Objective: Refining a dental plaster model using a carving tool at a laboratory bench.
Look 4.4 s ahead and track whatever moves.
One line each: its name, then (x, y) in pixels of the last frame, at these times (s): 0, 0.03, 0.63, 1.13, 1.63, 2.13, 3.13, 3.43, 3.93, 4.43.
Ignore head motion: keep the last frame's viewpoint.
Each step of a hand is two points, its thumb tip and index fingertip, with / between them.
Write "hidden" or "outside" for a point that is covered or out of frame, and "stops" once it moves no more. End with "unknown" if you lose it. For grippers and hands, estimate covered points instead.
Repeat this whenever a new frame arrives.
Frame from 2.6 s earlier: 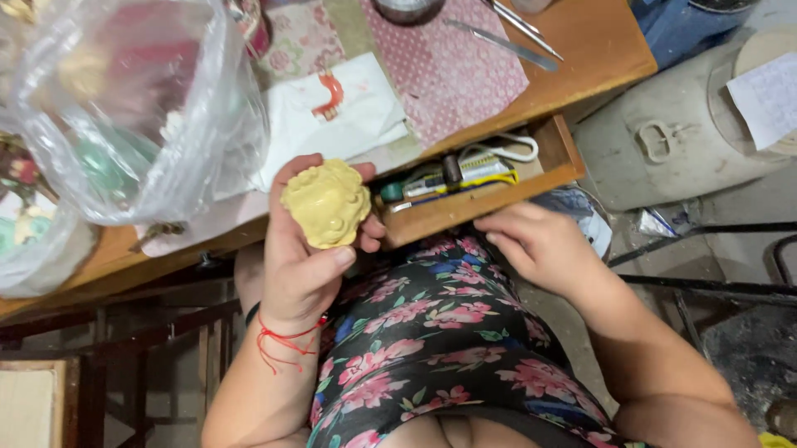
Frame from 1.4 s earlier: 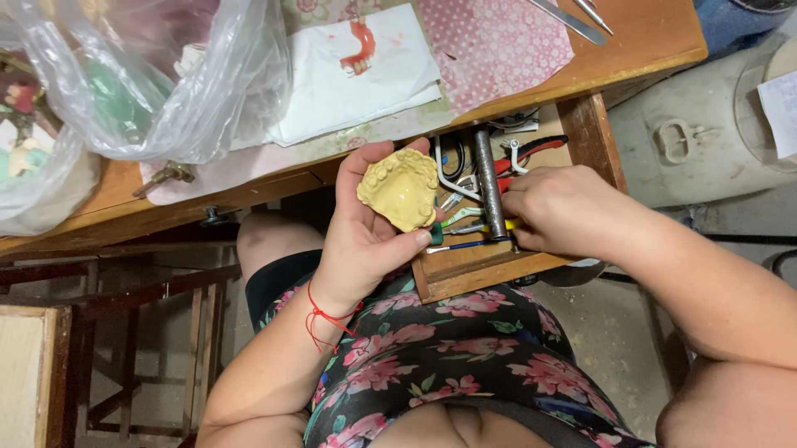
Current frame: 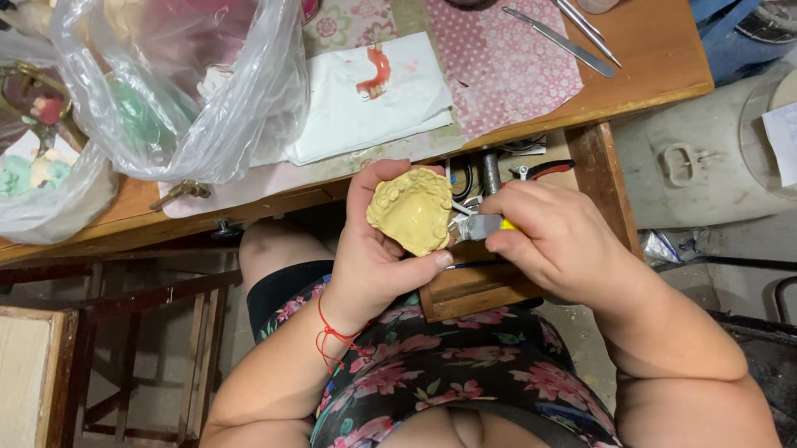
yellow dental plaster model: (411, 212) (411, 211) (422, 219) (423, 224) (423, 229) (412, 226) (431, 246) stops
yellow utility knife: (506, 225) (512, 230) (505, 237) (494, 233) (488, 236) (505, 254) (495, 241) (492, 242) stops
left hand: (447, 260)/(406, 173) (448, 259)/(407, 174) (453, 261)/(419, 179) (453, 264)/(423, 183) (451, 268)/(417, 193) (444, 267)/(410, 192) (456, 279)/(433, 212) (459, 275)/(434, 216) stops
right hand: (486, 246)/(491, 220) (484, 251)/(495, 223) (468, 257)/(477, 221) (464, 248)/(479, 221) (457, 251)/(491, 239) (475, 279)/(497, 250) (467, 249)/(494, 241) stops

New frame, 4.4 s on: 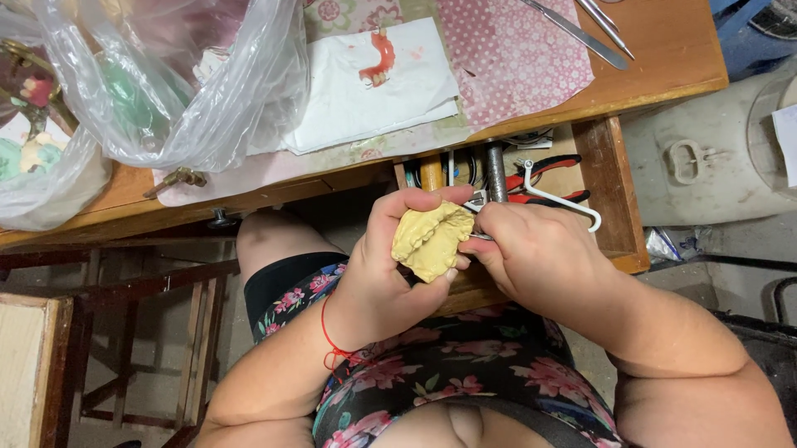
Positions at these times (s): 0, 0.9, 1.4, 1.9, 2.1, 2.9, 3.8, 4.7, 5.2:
yellow dental plaster model: (432, 240) (413, 223) (467, 220) (480, 221) (459, 221) (447, 224) (449, 229) (449, 234) (450, 237)
yellow utility knife: (491, 236) (543, 233) (688, 271) (595, 248) (571, 218) (540, 222) stops
left hand: (461, 266)/(435, 207) (446, 265)/(414, 191) (474, 275)/(475, 184) (503, 278)/(486, 190) (492, 272)/(460, 180) (478, 266)/(443, 185) (483, 267)/(434, 192) (480, 273)/(433, 199) (480, 279)/(450, 203)
right hand: (466, 241)/(494, 236) (520, 232)/(536, 231) (658, 262)/(678, 279) (594, 238)/(571, 216) (527, 240)/(517, 208) (492, 241)/(502, 217) (488, 235)/(508, 218) (485, 239)/(500, 218) (487, 245)/(499, 229)

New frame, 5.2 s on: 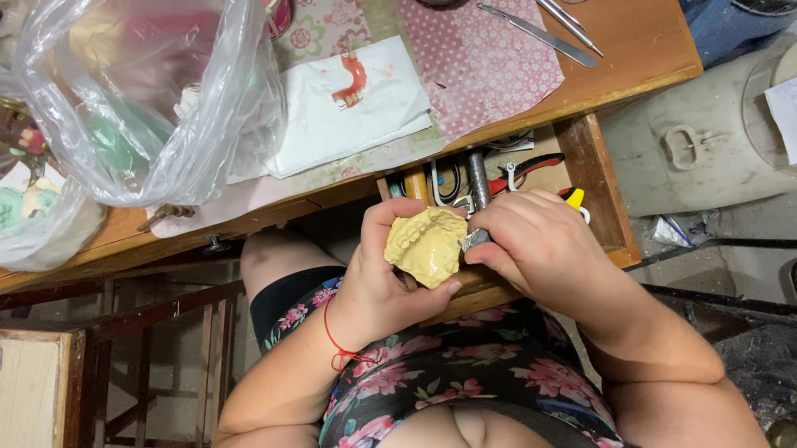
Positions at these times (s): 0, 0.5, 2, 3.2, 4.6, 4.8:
yellow dental plaster model: (426, 246) (412, 235) (415, 238) (420, 246) stops
yellow utility knife: (517, 223) (521, 229) (476, 227) (478, 229) (488, 235) (489, 235)
left hand: (460, 286)/(423, 213) (432, 284)/(417, 204) (455, 278)/(408, 202) (465, 283)/(411, 219) (465, 278)/(400, 207) (465, 279)/(400, 208)
right hand: (465, 252)/(478, 234) (498, 241)/(501, 213) (469, 235)/(485, 240) (463, 242)/(481, 247) (470, 248)/(467, 222) (469, 247)/(468, 221)

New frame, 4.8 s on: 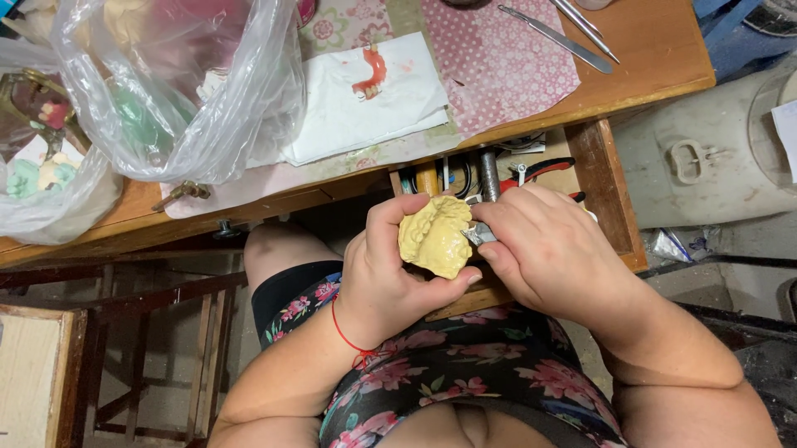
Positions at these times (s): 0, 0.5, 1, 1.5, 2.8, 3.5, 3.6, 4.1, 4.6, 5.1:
yellow utility knife: (501, 231) (514, 225) (516, 224) (520, 227) (527, 222) (498, 250) (496, 249) (496, 240) (521, 229) (546, 227)
left hand: (474, 274)/(414, 200) (477, 280)/(413, 211) (472, 286)/(412, 209) (477, 277)/(419, 220) (451, 286)/(423, 207) (462, 295)/(415, 206) (463, 295)/(419, 210) (461, 288)/(416, 203) (473, 277)/(423, 212) (465, 290)/(415, 209)
right hand: (481, 242)/(480, 217) (471, 242)/(475, 221) (470, 245)/(478, 222) (474, 246)/(487, 227) (471, 248)/(485, 222) (481, 265)/(475, 242) (476, 264)/(475, 240) (474, 254)/(481, 225) (469, 251)/(482, 223) (499, 256)/(505, 217)

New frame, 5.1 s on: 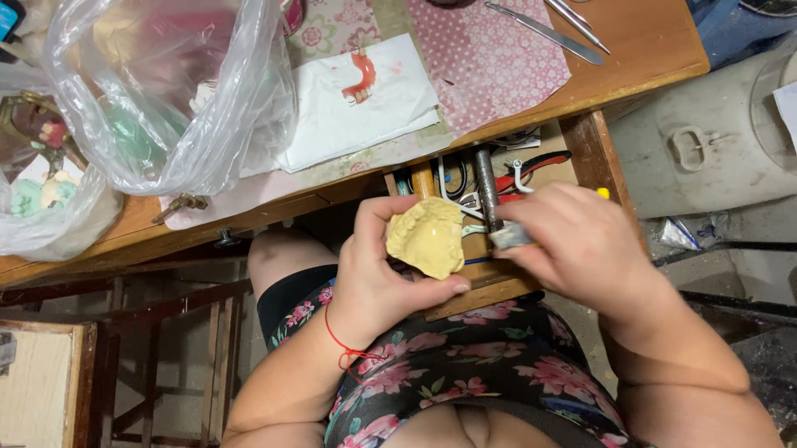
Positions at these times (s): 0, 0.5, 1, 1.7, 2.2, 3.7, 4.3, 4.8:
yellow dental plaster model: (426, 236) (433, 237) (445, 246) (440, 252) (439, 250) (422, 240) (403, 223) (384, 217)
yellow utility knife: (543, 219) (677, 240) (742, 211) (531, 242) (528, 235) (739, 198) (621, 223) hidden
left hand: (464, 286)/(411, 207) (426, 275)/(438, 205) (451, 295)/(450, 210) (478, 304)/(422, 212) (476, 295)/(419, 212) (455, 283)/(404, 213) (445, 265)/(388, 190) (422, 264)/(367, 182)
right hand: (498, 251)/(502, 211) (682, 251)/(668, 231) (698, 193)/(712, 207) (491, 269)/(486, 223) (491, 257)/(480, 221) (723, 194)/(717, 170) (556, 238)/(570, 230) (529, 249)/(506, 223)

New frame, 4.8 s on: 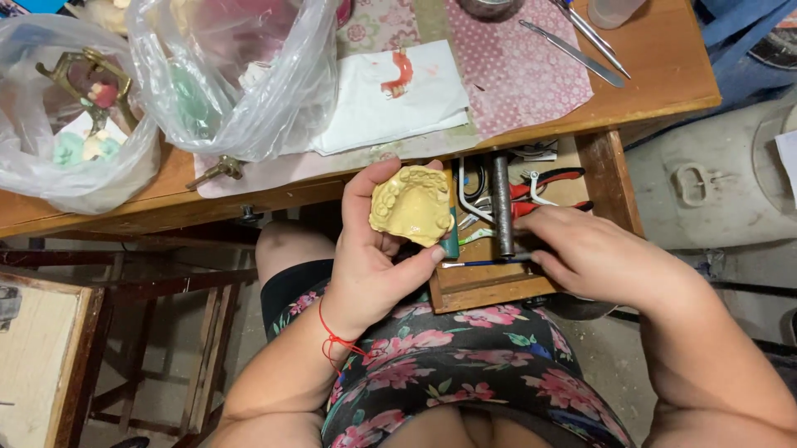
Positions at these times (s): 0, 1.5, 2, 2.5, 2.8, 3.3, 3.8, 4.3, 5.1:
yellow dental plaster model: (411, 204) (356, 167) (353, 123) (381, 101) (393, 100) (399, 104) (406, 103) (400, 108) (398, 115)
pink partial denture: (402, 75) (402, 75) (416, 61) (416, 107) (410, 91) (412, 104) (405, 101) (401, 111) (400, 115)
left hand: (442, 252)/(399, 170) (391, 202)/(337, 134) (376, 152)/(332, 85) (400, 136)/(370, 74) (412, 124)/(385, 76) (411, 126)/(391, 79) (411, 125)/(397, 87) (389, 111)/(380, 98) (391, 118)/(381, 96)
right hand: (536, 257)/(516, 231) (452, 125)/(460, 100) (433, 56)/(431, 56) (431, 111)/(444, 91) (424, 84)/(435, 77) (436, 91)/(439, 83) (429, 93)/(437, 91) (402, 113)/(423, 83) (403, 117)/(425, 93)

